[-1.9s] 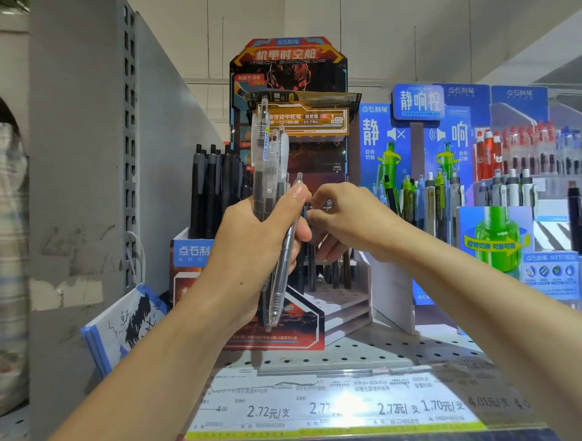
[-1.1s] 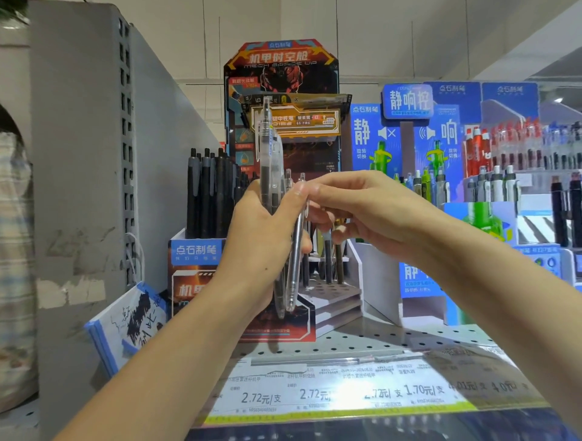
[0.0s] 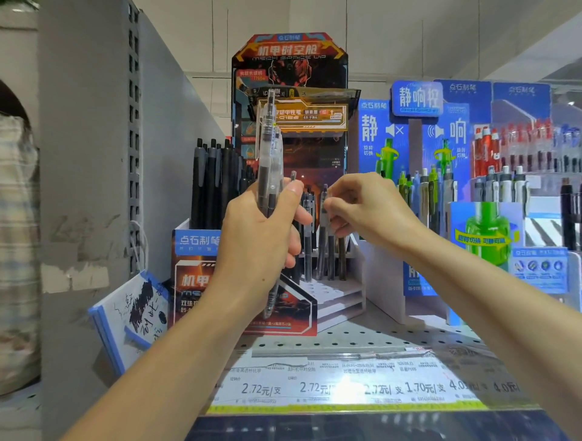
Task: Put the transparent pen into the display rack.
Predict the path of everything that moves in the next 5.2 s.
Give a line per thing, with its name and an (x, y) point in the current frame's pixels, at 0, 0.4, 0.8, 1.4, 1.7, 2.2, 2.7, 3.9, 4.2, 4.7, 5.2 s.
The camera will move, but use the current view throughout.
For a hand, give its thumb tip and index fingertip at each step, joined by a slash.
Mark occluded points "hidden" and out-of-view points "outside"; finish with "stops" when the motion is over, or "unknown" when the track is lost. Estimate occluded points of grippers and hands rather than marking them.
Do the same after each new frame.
transparent pen: (323, 232) (321, 235) (322, 235) (312, 243) (312, 243) (312, 243) (312, 243) hidden hidden hidden hidden
transparent pen: (281, 246) (286, 243) (290, 239) (307, 233) (324, 199) (323, 228) (321, 238) (343, 235) stops
transparent pen: (266, 168) (264, 168) (267, 161) (279, 153) (261, 158) (254, 163) (257, 167) (289, 170) (292, 172) stops
left hand: (294, 179)/(303, 198) (293, 175)/(295, 178) (296, 170)/(306, 181) (311, 156)/(318, 162) (295, 162)/(306, 170) (284, 169)/(289, 173) (286, 174)/(290, 180) (317, 179)/(311, 198) (324, 173)/(315, 193) (312, 173)/(328, 188) (319, 180)/(336, 179)
right hand: (329, 201)/(329, 197) (320, 204)/(322, 192) (328, 194)/(323, 198) (314, 168)/(298, 186) (336, 151)/(333, 159) (317, 193)/(334, 192) (315, 207)/(329, 194) (356, 190)/(344, 181) (349, 194)/(336, 183) stops

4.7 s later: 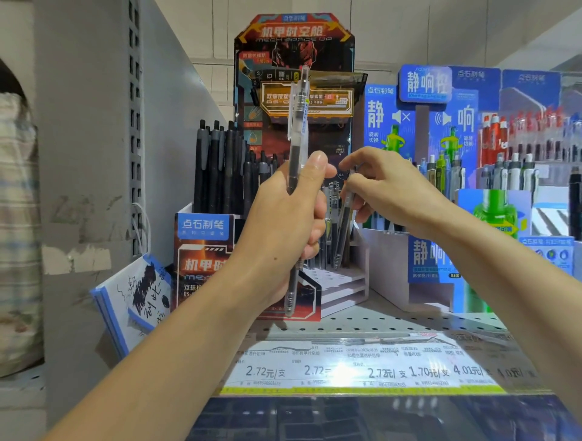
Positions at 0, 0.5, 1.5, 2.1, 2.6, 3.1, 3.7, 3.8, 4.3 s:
transparent pen: hidden hidden hidden hidden (366, 190) (368, 167) (364, 219) (362, 219) (335, 223)
transparent pen: hidden hidden hidden hidden hidden hidden (307, 193) (303, 191) (293, 187)
transparent pen: (296, 150) (300, 151) (308, 151) (299, 138) (319, 135) (328, 139) (299, 165) (292, 161) (279, 159)
left hand: (319, 155)/(334, 172) (326, 163)/(343, 163) (336, 159)/(355, 162) (324, 155)/(336, 151) (352, 135)/(373, 153) (341, 160)/(346, 137) (320, 158)/(327, 177) (313, 158)/(325, 173) (300, 157)/(317, 161)
right hand: (353, 179)/(340, 169) (357, 180)/(344, 170) (331, 191)/(325, 182) (338, 174)/(334, 167) (352, 152)/(336, 161) (363, 121)/(360, 126) (372, 175)/(353, 166) (369, 175)/(352, 166) (343, 180)/(324, 170)

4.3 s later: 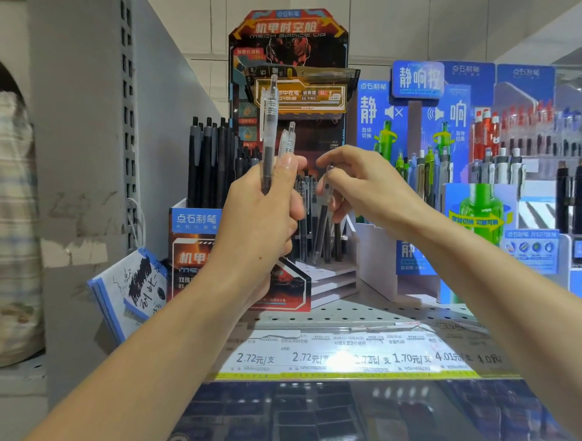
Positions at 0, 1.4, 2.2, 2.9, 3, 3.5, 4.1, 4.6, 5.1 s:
transparent pen: (323, 216) (300, 217) stops
transparent pen: (283, 182) (302, 188) (318, 160) (317, 217) stops
transparent pen: (268, 155) (286, 157) (254, 164) (276, 165) (279, 166) (302, 163) (349, 175) (333, 206) (335, 209)
left hand: (288, 153)/(305, 157) (305, 163)/(316, 173) (270, 168)/(287, 183) (276, 179)/(290, 181) (282, 173)/(293, 176) (300, 171)/(313, 176) (338, 250)/(341, 242) (350, 334)/(354, 328) (354, 334)/(358, 328)
right hand: (334, 175)/(316, 166) (317, 134)/(308, 134) (347, 128)/(344, 106) (321, 189)/(322, 174) (318, 192)/(318, 175) (340, 142)/(333, 132) (355, 143)/(357, 121) (340, 184)/(333, 155) (341, 182)/(336, 156)

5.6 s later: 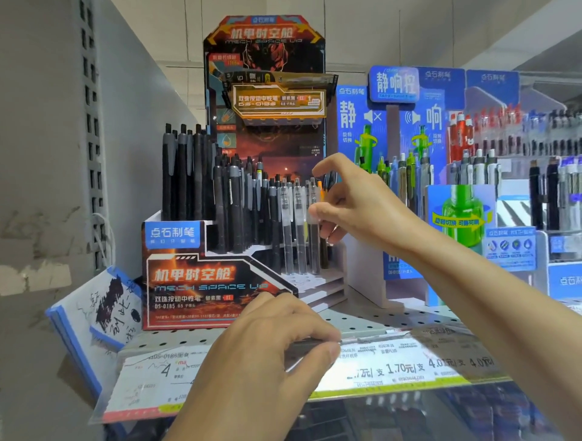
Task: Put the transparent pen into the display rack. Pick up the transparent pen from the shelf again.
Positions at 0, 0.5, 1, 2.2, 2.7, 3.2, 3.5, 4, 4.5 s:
left hand: (346, 346)/(351, 347) (345, 343)/(348, 347) (340, 334)/(341, 340) outside outside outside outside outside outside
right hand: (313, 206)/(314, 180) (311, 207)/(311, 182) (309, 208)/(313, 174) outside outside outside outside outside outside

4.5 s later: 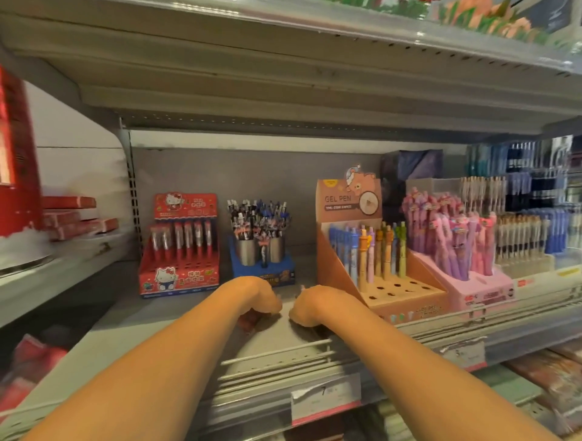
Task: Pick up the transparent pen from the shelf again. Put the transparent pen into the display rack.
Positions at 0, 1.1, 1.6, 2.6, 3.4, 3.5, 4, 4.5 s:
transparent pen: hidden (284, 236) (275, 213) hidden hidden hidden hidden hidden
transparent pen: hidden (279, 246) (208, 222) hidden hidden hidden hidden hidden
transparent pen with yellow label: hidden (259, 257) (186, 224) hidden hidden hidden hidden hidden
left hand: (271, 309)/(262, 316) (282, 250)/(286, 248) (209, 215)/(211, 223) unknown
right hand: (295, 313)/(302, 309) (272, 231)/(275, 242) (264, 208)/(267, 202) unknown

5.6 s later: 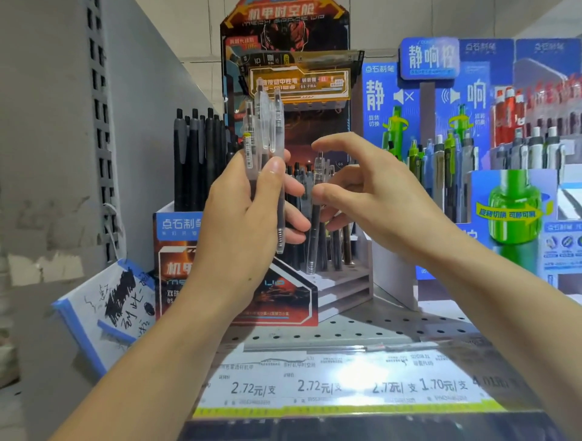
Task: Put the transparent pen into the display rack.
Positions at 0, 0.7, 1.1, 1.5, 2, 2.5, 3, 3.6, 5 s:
transparent pen: (279, 171) (282, 172) (303, 167) (312, 195) (337, 207) (327, 215) (321, 220) (322, 220) (326, 221)
transparent pen: (265, 159) (268, 158) (288, 152) (289, 174) (268, 164) (276, 167) (279, 170) (289, 176) (344, 210)
transparent pen with yellow label: (251, 173) (254, 172) (271, 170) (277, 192) (254, 180) (259, 182) (262, 183) (271, 186) (288, 187)
left hand: (274, 155)/(291, 147) (278, 156)/(295, 147) (300, 156)/(319, 161) (303, 174)/(321, 180) (277, 153)/(291, 168) (280, 157)/(296, 169) (284, 161)/(301, 167) (295, 166)/(310, 170) (291, 159)/(306, 170)
right hand: (317, 188)/(313, 148) (307, 192)/(303, 167) (334, 119)/(323, 113) (324, 133)/(315, 141) (345, 161)/(331, 159) (329, 175)/(325, 153) (315, 186)/(311, 161) (325, 179)/(313, 151) (353, 184)/(337, 150)

